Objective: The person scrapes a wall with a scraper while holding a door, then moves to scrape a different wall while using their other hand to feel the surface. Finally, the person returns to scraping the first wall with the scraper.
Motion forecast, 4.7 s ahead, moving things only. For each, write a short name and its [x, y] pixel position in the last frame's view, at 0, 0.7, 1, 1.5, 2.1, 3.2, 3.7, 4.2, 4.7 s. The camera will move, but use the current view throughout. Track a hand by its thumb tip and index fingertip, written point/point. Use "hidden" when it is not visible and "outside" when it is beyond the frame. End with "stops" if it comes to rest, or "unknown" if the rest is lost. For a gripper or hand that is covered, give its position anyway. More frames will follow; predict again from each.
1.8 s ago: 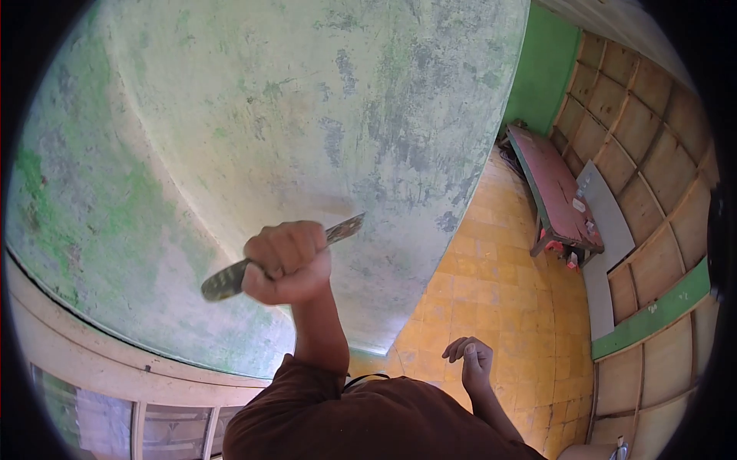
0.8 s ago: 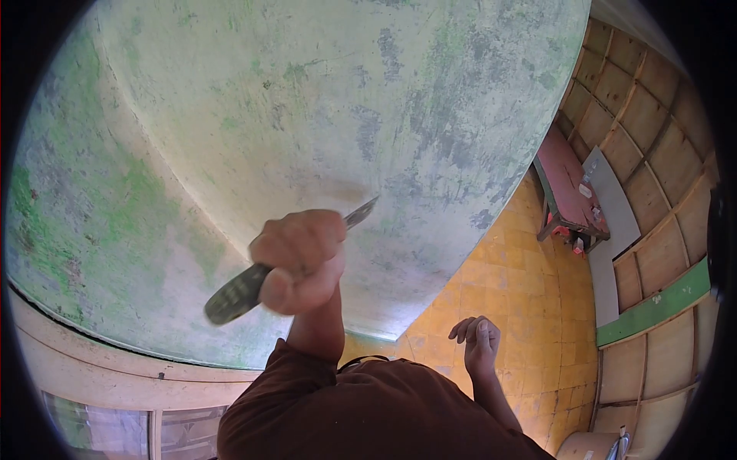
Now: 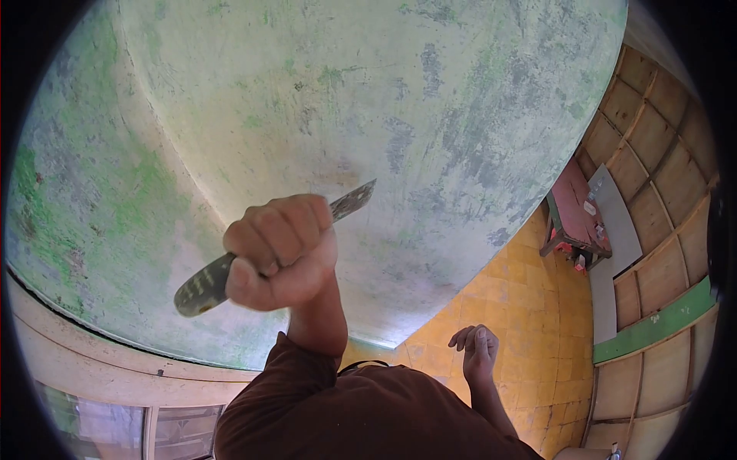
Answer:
metal paint scraper with dark handle: [279, 246] [260, 223] [222, 180] [171, 162] [156, 171] [153, 169] [215, 222] [415, 362] [526, 388]
left hand: [248, 251]/[274, 255] [215, 233]/[245, 242] [160, 193]/[198, 207] [121, 170]/[157, 181] [115, 183]/[150, 190] [133, 170]/[160, 182] [233, 248]/[243, 243] [409, 374]/[424, 365] [483, 375]/[487, 358]
right hand: [482, 329]/[469, 347] [478, 323]/[466, 343] [475, 326]/[463, 345] [465, 324]/[459, 328] [426, 264]/[469, 245] [425, 264]/[463, 248] [428, 274]/[463, 257] [400, 366]/[404, 347] [524, 378]/[522, 380]

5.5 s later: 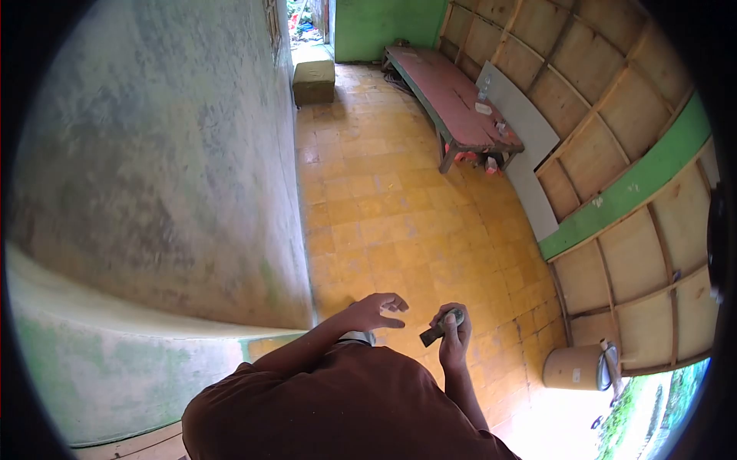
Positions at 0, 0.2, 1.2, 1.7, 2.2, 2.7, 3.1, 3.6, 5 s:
metal paint scraper with dark handle: [442, 327] [436, 274] [396, 122] [365, 102] [318, 82] [293, 90] [273, 83] [276, 82] [279, 81]
left hand: [403, 323]/[404, 307] [412, 301]/[414, 290] [377, 108]/[376, 110] [332, 88]/[328, 88] [252, 51]/[244, 56] [239, 59]/[236, 53] [239, 62]/[236, 50] [239, 59]/[235, 53] [239, 63]/[232, 61]
right hand: [450, 314]/[443, 311] [445, 258]/[435, 257] [405, 128]/[400, 131] [356, 100]/[359, 106] [309, 81]/[313, 84] [283, 88]/[290, 93] [263, 80]/[271, 86] [265, 81]/[275, 85] [268, 79]/[278, 85]

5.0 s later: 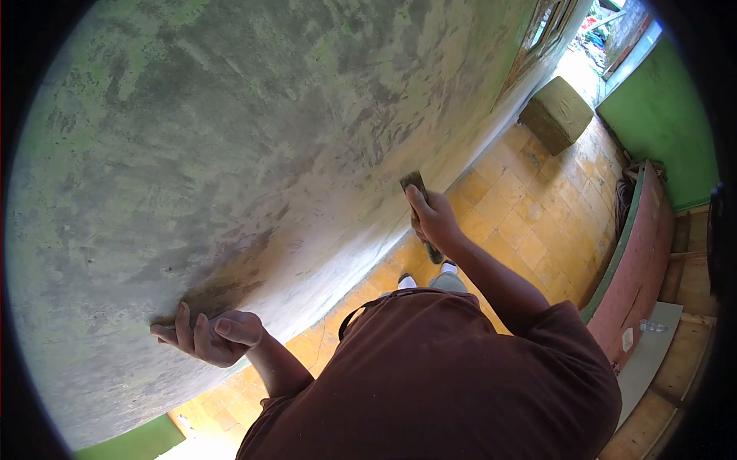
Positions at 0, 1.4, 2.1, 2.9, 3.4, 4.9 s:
metal paint scraper with dark handle: [424, 216] [427, 235] [416, 208] [412, 200] [422, 215] [420, 217]
right hand: [412, 192]/[418, 219] [409, 203]/[417, 227] [402, 180]/[409, 211] [398, 174]/[406, 204] [404, 189]/[413, 216] [403, 188]/[415, 214]

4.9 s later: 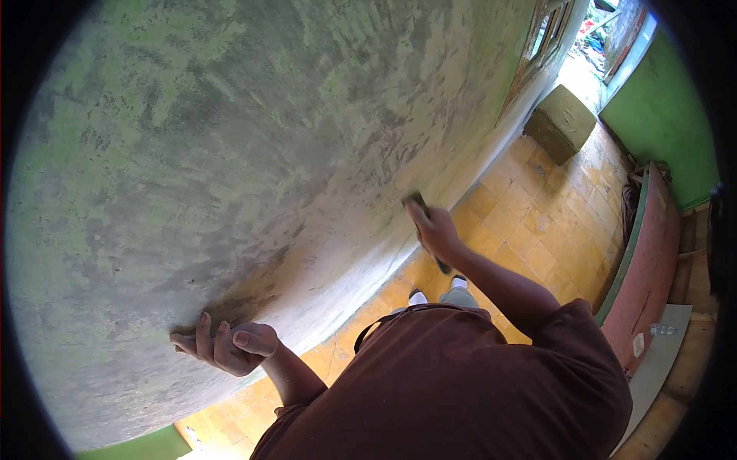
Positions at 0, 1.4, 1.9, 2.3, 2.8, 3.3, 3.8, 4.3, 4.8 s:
metal paint scraper with dark handle: [428, 232] [427, 222] [429, 239] [432, 231] [430, 237] [437, 242] [423, 219] [429, 223] [431, 228]
right hand: [411, 206]/[424, 230] [412, 193]/[420, 224] [413, 208]/[422, 235] [417, 200]/[426, 228] [412, 201]/[421, 230] [417, 205]/[429, 231] [409, 195]/[420, 222] [413, 190]/[425, 218] [416, 197]/[424, 225]

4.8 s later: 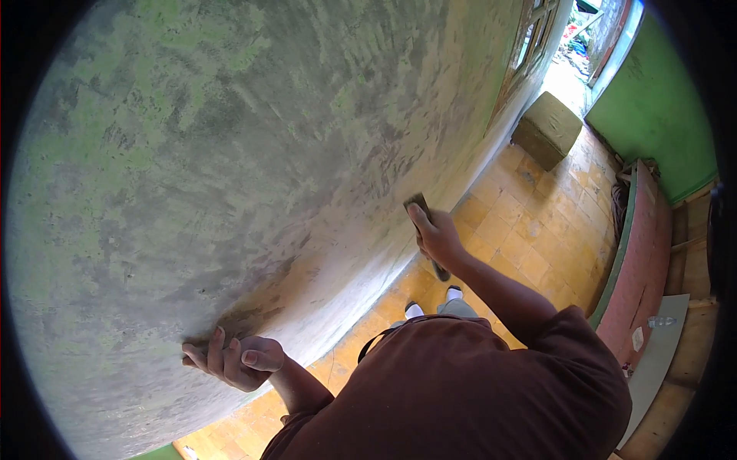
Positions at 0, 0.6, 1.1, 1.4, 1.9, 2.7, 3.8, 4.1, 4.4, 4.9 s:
metal paint scraper with dark handle: [428, 237] [426, 242] [416, 255] [413, 240] [424, 214] [417, 258] [407, 263] [414, 264] [404, 251] [410, 261]
left hand: [239, 355]/[230, 339] [240, 357]/[230, 339] [236, 353]/[212, 339] [245, 356]/[192, 366] [439, 219]/[422, 213] [414, 244]/[420, 248] [397, 239]/[414, 254] [404, 240]/[420, 259] [400, 228]/[417, 247] [402, 233]/[417, 253]
right hand: [413, 208]/[421, 235] [408, 213]/[419, 237] [395, 247]/[405, 261] [401, 249]/[398, 249] [422, 206]/[417, 215] [449, 174]/[440, 181] [447, 168]/[443, 179] [444, 170]/[440, 183] [444, 177]/[441, 187] [460, 155]/[453, 162]

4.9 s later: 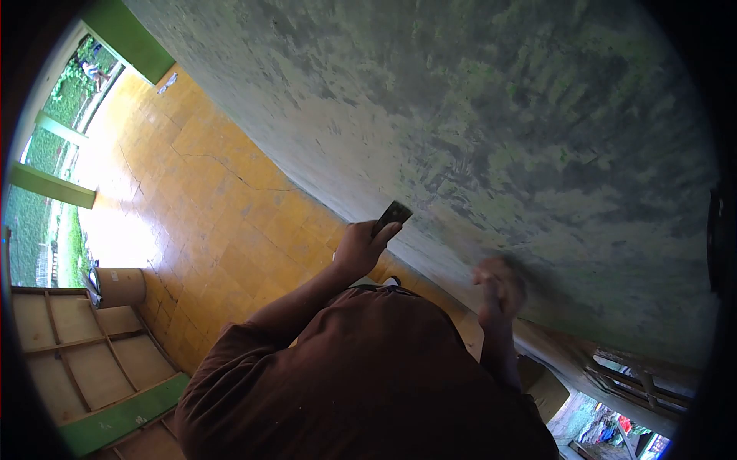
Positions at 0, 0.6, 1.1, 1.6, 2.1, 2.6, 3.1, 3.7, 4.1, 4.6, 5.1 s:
metal paint scraper with dark handle: [372, 235] [380, 220] [385, 220] [378, 223] [371, 236] [371, 235] [383, 212] [384, 221] [378, 219] [369, 233] [374, 234]
left hand: [399, 223]/[382, 243] [402, 214]/[385, 237] [409, 214]/[389, 236] [403, 216]/[383, 239] [400, 224]/[381, 244] [403, 219]/[383, 241] [405, 209]/[384, 231] [409, 217]/[387, 236] [405, 214]/[383, 235] [399, 224]/[377, 245] [406, 219]/[385, 239]
right hand: [486, 277]/[478, 270] [515, 281]/[518, 262] stops

